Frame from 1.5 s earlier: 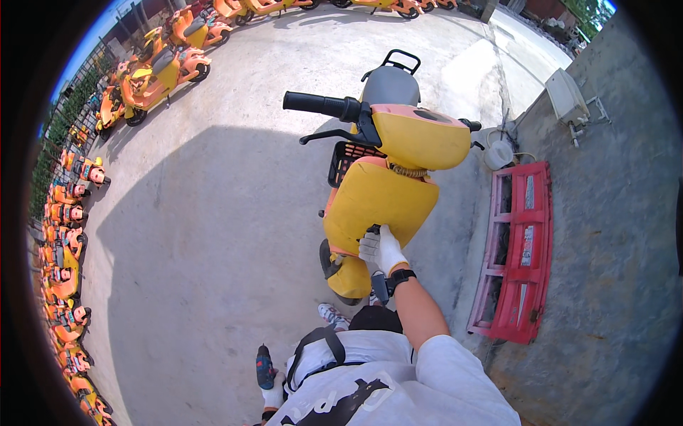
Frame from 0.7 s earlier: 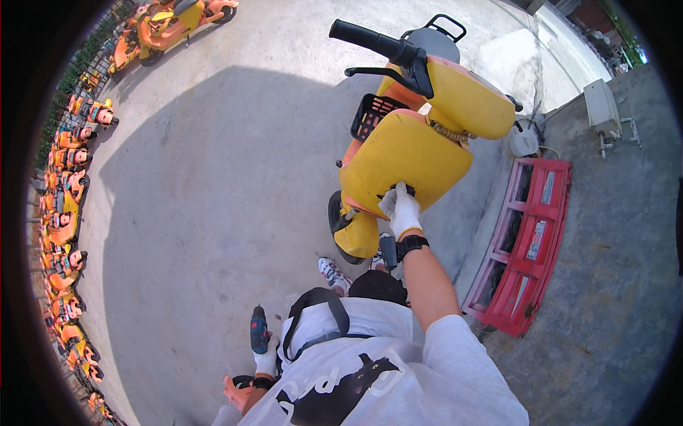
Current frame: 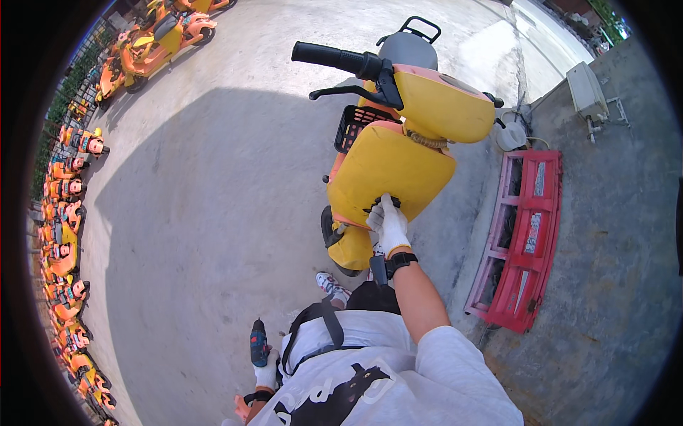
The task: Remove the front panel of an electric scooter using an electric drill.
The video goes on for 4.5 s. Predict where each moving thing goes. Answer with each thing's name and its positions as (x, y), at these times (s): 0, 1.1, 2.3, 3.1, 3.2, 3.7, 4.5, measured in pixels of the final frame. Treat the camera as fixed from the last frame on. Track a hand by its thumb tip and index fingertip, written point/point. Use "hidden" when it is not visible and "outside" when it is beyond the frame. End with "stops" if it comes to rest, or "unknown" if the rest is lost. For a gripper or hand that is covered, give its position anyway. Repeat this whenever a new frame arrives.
blue cordless electric drill: (259, 344) (264, 346) (257, 336) (259, 339) (258, 340) (326, 294) (376, 269)
left hand: (276, 352)/(270, 347) (281, 355)/(275, 350) (275, 330)/(271, 324) (273, 342)/(268, 336) (272, 344)/(268, 338) (314, 298)/(312, 285) (369, 268)/(367, 263)
right hand: (391, 195)/(380, 204) (390, 192)/(381, 205) (378, 195)/(376, 207) (384, 211)/(375, 211) (387, 212)/(378, 212) (381, 236)/(370, 242) (377, 221)/(374, 233)

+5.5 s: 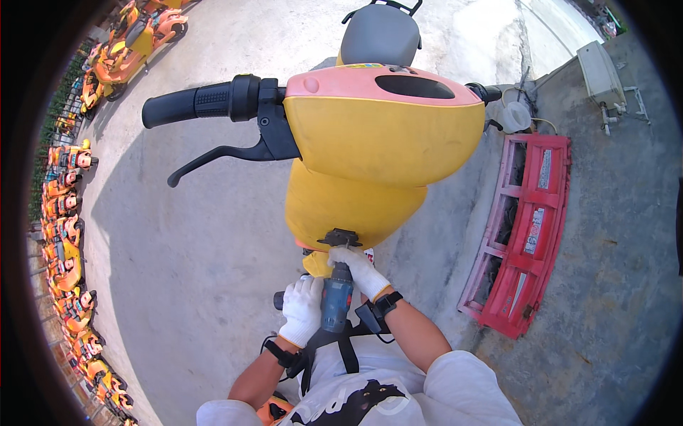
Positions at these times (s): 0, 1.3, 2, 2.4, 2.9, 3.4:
left hand: (319, 293)/(319, 283) (345, 295)/(352, 286) (336, 300)/(334, 288) (340, 302)/(336, 293) (344, 306)/(337, 294) (345, 307)/(336, 293)
right hand: (332, 253)/(329, 258) (334, 248)/(334, 262) (337, 253)/(337, 264) (335, 250)/(338, 260) (366, 234)/(342, 246) (363, 234)/(341, 243)

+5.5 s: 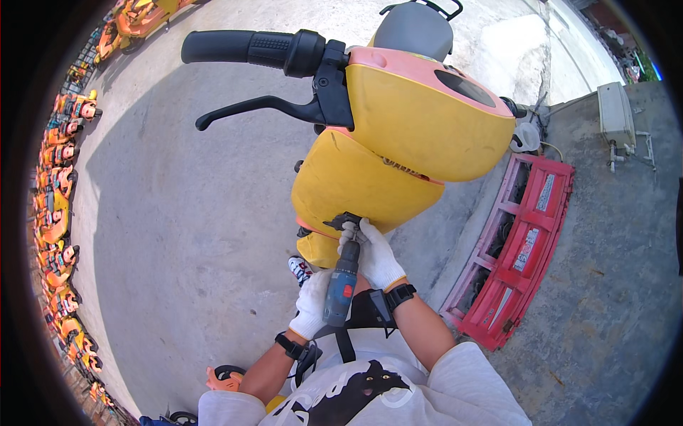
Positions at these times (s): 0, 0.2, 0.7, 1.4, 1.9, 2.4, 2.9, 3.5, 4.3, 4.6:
blue cordless electric drill: (341, 285) (339, 286) (320, 302) (327, 283) (326, 284) (328, 288) (339, 287) (332, 281) (262, 224) (249, 219)
left hand: (341, 297)/(334, 274) (340, 294)/(333, 274) (321, 306)/(314, 290) (325, 286)/(319, 269) (317, 281)/(316, 271) (317, 283)/(316, 267) (344, 288)/(339, 271) (326, 288)/(324, 271) (269, 234)/(267, 235) (256, 215)/(258, 210)
right hand: (365, 221)/(349, 226) (362, 221)/(348, 227) (356, 241)/(348, 245) (338, 241)/(338, 258) (332, 246)/(329, 257) (326, 244)/(324, 250) (330, 249)/(330, 251) (347, 243)/(337, 245) (361, 329)/(360, 325) (355, 323)/(355, 321)

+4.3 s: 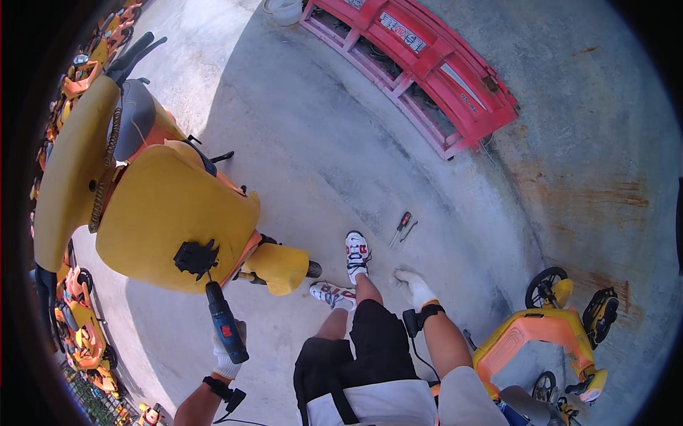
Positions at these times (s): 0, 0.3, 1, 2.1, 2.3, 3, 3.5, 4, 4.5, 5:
blue cordless electric drill: (226, 324) (206, 337) (245, 329) (290, 291) (279, 297) (272, 306) (283, 294) (279, 294) (271, 305) (273, 302)
left hand: (239, 322)/(240, 323) (205, 328)/(203, 325) (258, 322)/(253, 317) (299, 288)/(292, 281) (286, 301)/(271, 293) (280, 308)/(276, 308) (295, 292)/(287, 283) (289, 292)/(283, 286) (275, 309)/(269, 308) (275, 308)/(269, 305)
right hand: (403, 269)/(398, 267) (407, 264)/(407, 262) (412, 264)/(409, 264) (238, 282)/(243, 284) (238, 280)/(243, 282) (226, 283)/(233, 281) (235, 279)/(237, 280) stops

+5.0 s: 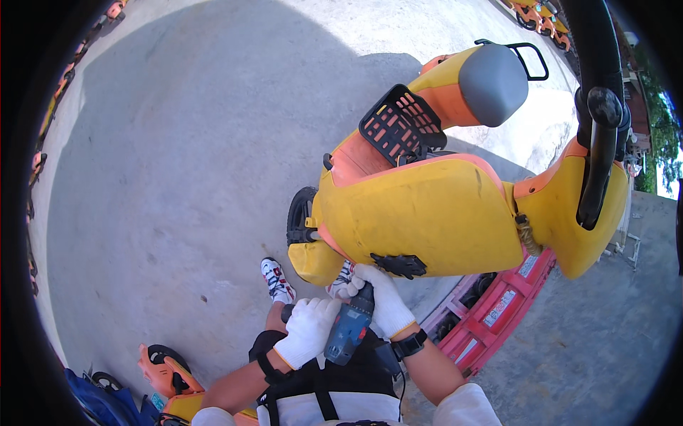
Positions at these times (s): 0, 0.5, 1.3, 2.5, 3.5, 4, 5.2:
blue cordless electric drill: (350, 326) (355, 331) (354, 326) (345, 326) (282, 351) (308, 346) (338, 321)
left hand: (334, 317)/(335, 310) (335, 320)/(334, 316) (333, 319)/(334, 315) (329, 325)/(335, 310) (276, 351)/(277, 333) (303, 347)/(304, 330) (323, 309)/(329, 296)
right hand: (358, 270)/(362, 279) (360, 277)/(363, 285) (398, 269)/(368, 266) (381, 265)/(369, 264) (375, 259)/(371, 265) (369, 292)/(361, 285) (358, 274)/(347, 275)

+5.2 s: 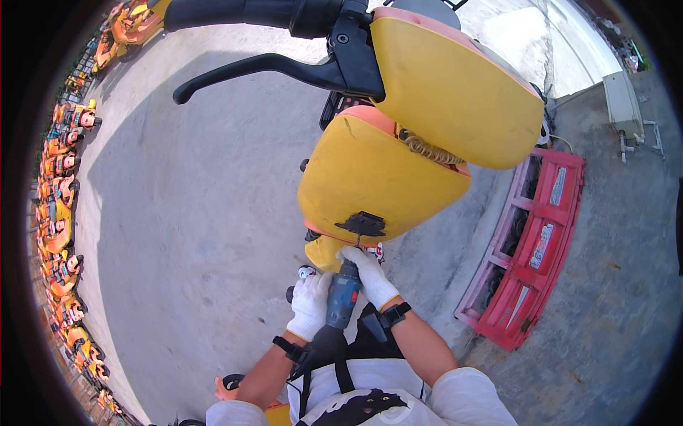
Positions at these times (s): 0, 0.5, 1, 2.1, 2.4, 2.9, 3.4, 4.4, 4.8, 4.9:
blue cordless electric drill: (343, 296) (342, 293) (359, 298) (349, 298) (359, 295) (359, 302) (359, 301) (362, 300) stops
black plastic mounting bracket: (362, 225) (362, 225) (362, 225) (362, 225) (362, 225) (362, 225) (362, 225) (362, 225) (374, 235) (346, 235)
left hand: (326, 288)/(328, 276) (328, 287)/(327, 280) (360, 282)/(370, 283) (371, 301)/(372, 296) (389, 301)/(389, 291) (365, 300)/(355, 288) (355, 298)/(353, 284) stops
right hand: (345, 249)/(340, 253) (344, 247)/(344, 254) (346, 253)/(347, 258) (348, 252)/(350, 256) (351, 245)/(352, 250) (348, 256)/(351, 262) (348, 255)/(352, 259) (349, 251)/(351, 256) (366, 237)/(354, 252) (378, 236)/(357, 249)

